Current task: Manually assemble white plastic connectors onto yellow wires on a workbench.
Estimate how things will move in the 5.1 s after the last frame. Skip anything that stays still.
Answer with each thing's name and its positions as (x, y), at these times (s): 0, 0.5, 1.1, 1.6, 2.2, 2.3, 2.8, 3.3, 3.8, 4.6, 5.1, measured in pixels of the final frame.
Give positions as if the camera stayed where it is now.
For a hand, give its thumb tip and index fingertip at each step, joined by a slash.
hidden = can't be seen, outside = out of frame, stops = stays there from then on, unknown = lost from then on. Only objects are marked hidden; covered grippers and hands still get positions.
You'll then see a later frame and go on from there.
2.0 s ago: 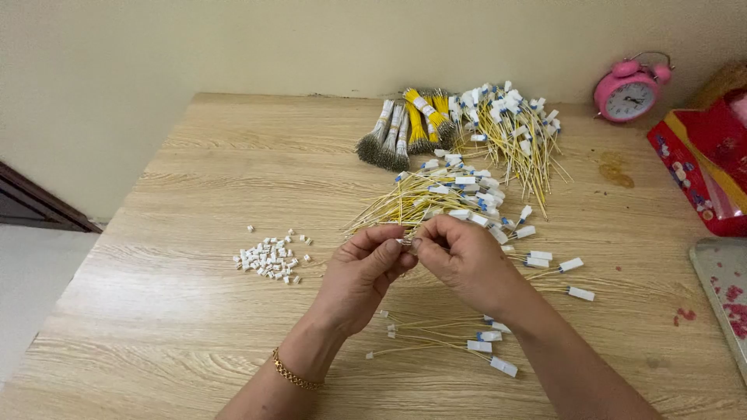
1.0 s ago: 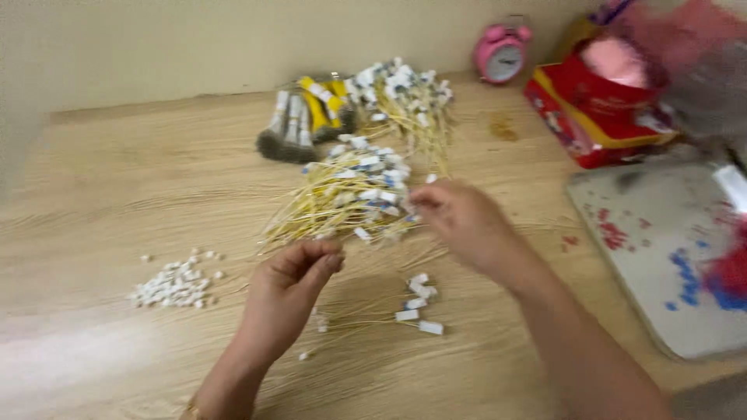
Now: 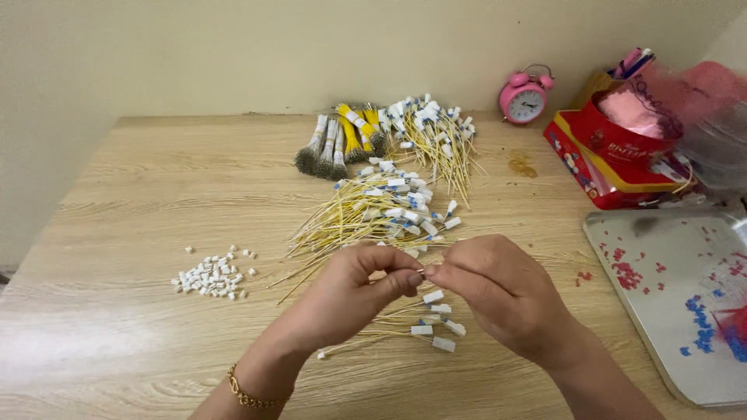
yellow wire pair with white and blue end: (418, 272) (357, 238) (337, 236) (338, 235) (353, 234) (350, 235) (350, 227) (359, 226) (373, 231) (374, 235) (355, 233)
left hand: (417, 280)/(423, 285) (355, 250)/(358, 243) (336, 244)/(335, 236) (327, 238)/(331, 233) (193, 225)/(191, 211) (181, 247)/(171, 238) (195, 252)/(189, 245) (338, 230)/(341, 217) (335, 235)/(341, 225) stops
right hand: (441, 283)/(430, 272) (372, 240)/(361, 227) (349, 241)/(347, 241) (354, 242)/(348, 244) (361, 239)/(357, 241) (358, 241)/(353, 244) (356, 232)/(350, 237) (365, 231)/(361, 240) (356, 237)/(363, 242) (355, 237)/(358, 244) (355, 236)/(355, 244)

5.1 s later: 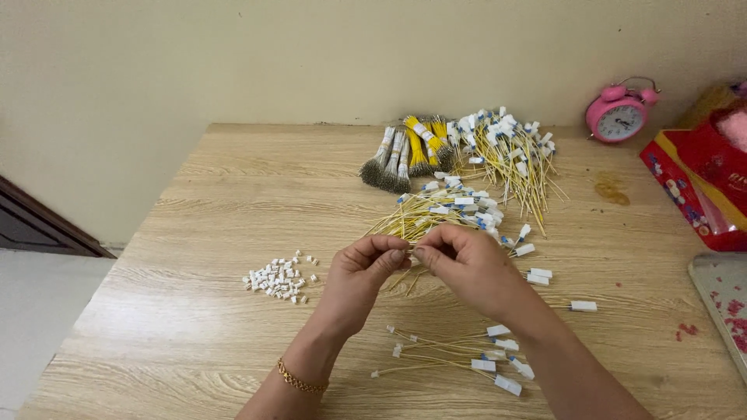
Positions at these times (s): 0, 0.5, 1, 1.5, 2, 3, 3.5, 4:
yellow wire pair with white and blue end: (420, 251) (421, 251) (425, 252) (455, 323) hidden hidden hidden hidden
yellow wire pair with white and blue end: (551, 304) (551, 304) (551, 304) (551, 304) (495, 274) (412, 256) stops
left hand: (399, 252)/(404, 243) (403, 256)/(408, 247) (405, 259)/(410, 252) (418, 295)/(427, 283) (471, 300)/(477, 273) (403, 257)/(411, 261) (402, 256)/(408, 255) (402, 256)/(404, 254)
right hand: (420, 255)/(419, 262) (421, 253)/(418, 256) (418, 261)/(418, 262) (571, 277)/(562, 263) (550, 288)/(535, 283) (419, 259)/(413, 262) (417, 258)/(414, 263) (416, 265)/(415, 267)

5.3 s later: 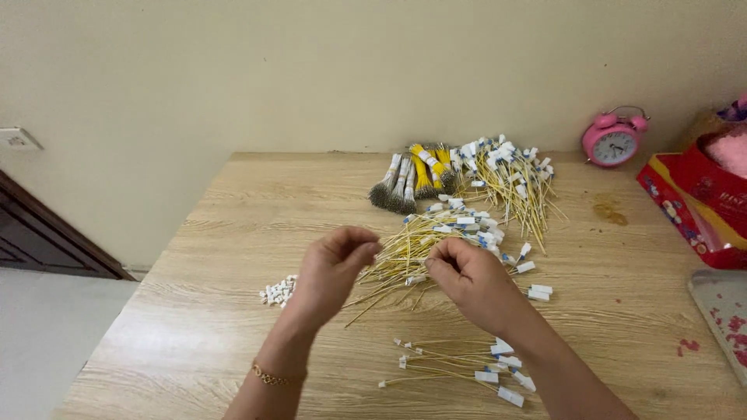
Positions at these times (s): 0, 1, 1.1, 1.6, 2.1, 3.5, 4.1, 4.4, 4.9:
yellow wire pair with white and blue end: (430, 260) (431, 263) (431, 264) (441, 272) (452, 324) hidden hidden hidden hidden
yellow wire pair with white and blue end: (522, 288) (522, 288) (522, 288) (497, 280) (480, 274) (455, 292) (465, 295) (405, 266) (398, 261)
small white plastic connector: (378, 244) (417, 264) (417, 264) hidden hidden hidden hidden hidden hidden
left hand: (376, 250)/(377, 238) (405, 265)/(411, 255) (405, 266)/(411, 258) (409, 272)/(417, 263) (401, 318)/(407, 309) (466, 305)/(470, 286) (399, 278)/(406, 282) (394, 275)/(399, 274) (385, 261)/(385, 248)
right hand: (432, 266)/(427, 272) (431, 270)/(432, 277) (431, 272)/(434, 277) (450, 267)/(445, 271) (529, 284)/(530, 284) (499, 306)/(500, 303) (495, 268)/(497, 237) (405, 275)/(401, 257) (409, 269)/(405, 270)

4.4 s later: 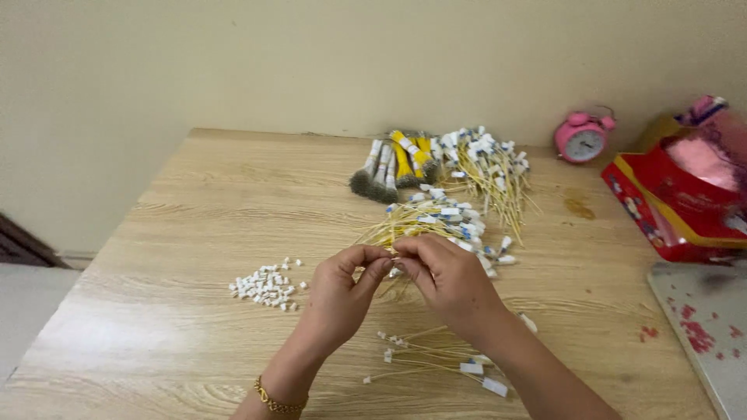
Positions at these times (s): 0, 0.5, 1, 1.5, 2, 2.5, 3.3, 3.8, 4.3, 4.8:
yellow wire pair with white and blue end: (403, 257) (394, 252) (396, 254) (395, 256) (407, 258) (402, 257) (417, 250) (414, 255) (427, 264) (428, 267)
small white plastic connector: hidden hidden hidden hidden hidden hidden (395, 249) (398, 255) (391, 261) (397, 264)
left hand: (387, 265)/(392, 265) (377, 251)/(376, 238) (381, 258)/(384, 254) (382, 258)/(383, 252) (354, 250)/(349, 237) (297, 260)/(297, 257) (394, 259)/(395, 247) (392, 266)/(396, 254) (380, 261)/(391, 252) (385, 265)/(394, 256)
right hand: (400, 266)/(396, 248) (402, 260)/(397, 261) (403, 259)/(398, 261) (403, 270)/(398, 267) (409, 267)/(405, 267) (405, 263)/(400, 267) (419, 258)/(416, 267) (417, 263)/(414, 268) (409, 268)/(413, 274) (408, 272)/(414, 280)

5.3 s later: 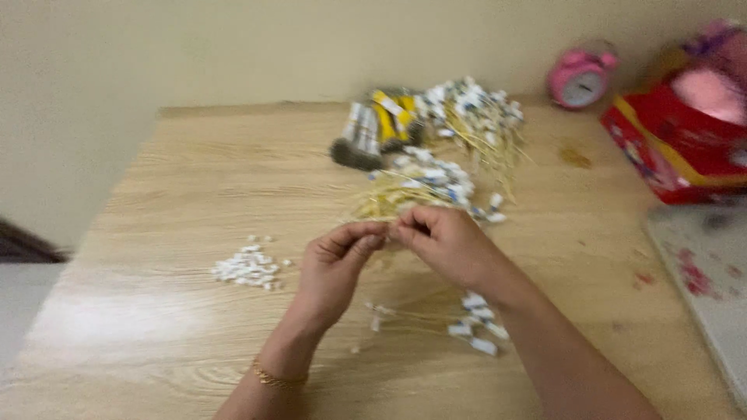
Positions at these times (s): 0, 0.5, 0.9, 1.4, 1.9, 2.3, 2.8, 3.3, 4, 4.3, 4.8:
yellow wire pair with white and blue end: (394, 229) (453, 293) (453, 293) (453, 293) hidden hidden hidden hidden hidden hidden hidden
yellow wire pair with white and blue end: hidden (485, 256) (458, 261) (459, 254) (427, 244) (375, 231) (375, 225) (377, 229) (395, 226) (394, 224) (391, 221)
left hand: (376, 240)/(383, 228) (392, 300)/(399, 294) (455, 277)/(452, 232) (409, 274)/(415, 275) (379, 242)/(385, 253) (365, 232)/(371, 228) (341, 220)/(352, 212) (358, 229)/(363, 227) (277, 243)/(276, 233) (288, 232)/(285, 233) (363, 221)/(371, 216)
right hand: (401, 233)/(401, 245) (516, 275)/(518, 267) (479, 273)/(480, 242) (502, 256)/(512, 210) (461, 245)/(464, 214) (376, 237)/(366, 230) (385, 227)/(377, 228) (378, 233)/(373, 230) (391, 232)/(387, 233) (389, 234)/(384, 234) (394, 229)/(396, 235)

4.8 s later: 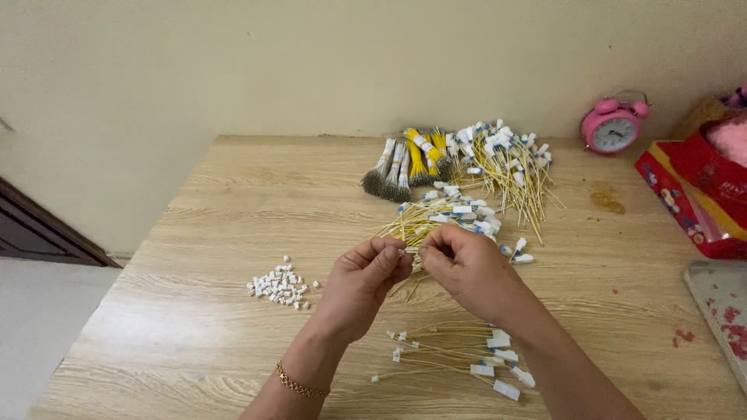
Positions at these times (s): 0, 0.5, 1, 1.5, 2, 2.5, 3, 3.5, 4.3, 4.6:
yellow wire pair with white and blue end: (420, 251) (431, 260) (434, 261) (433, 263) (433, 265) (429, 265) (431, 268) (432, 274) (433, 325) (445, 331)
small white plastic connector: (402, 251) (403, 257) (409, 260) (405, 263) (410, 263) (408, 262) (408, 266) (407, 266) (383, 325) (386, 328)
left hand: (393, 249)/(401, 244) (393, 252)/(400, 247) (397, 256)/(404, 256) (393, 255)/(406, 255) (396, 259)/(405, 255) (395, 259)/(403, 254) (396, 268)/(406, 258) (399, 266)/(407, 260) (372, 335)/(379, 328) (409, 336)/(407, 322)
right hand: (424, 259)/(425, 265) (417, 264)/(422, 273) (418, 267)/(425, 277) (421, 270)/(426, 277) (424, 270)/(429, 278) (417, 269)/(422, 276) (420, 271)/(424, 274) (416, 266)/(415, 274) (534, 260)/(528, 262) (536, 282)/(530, 275)

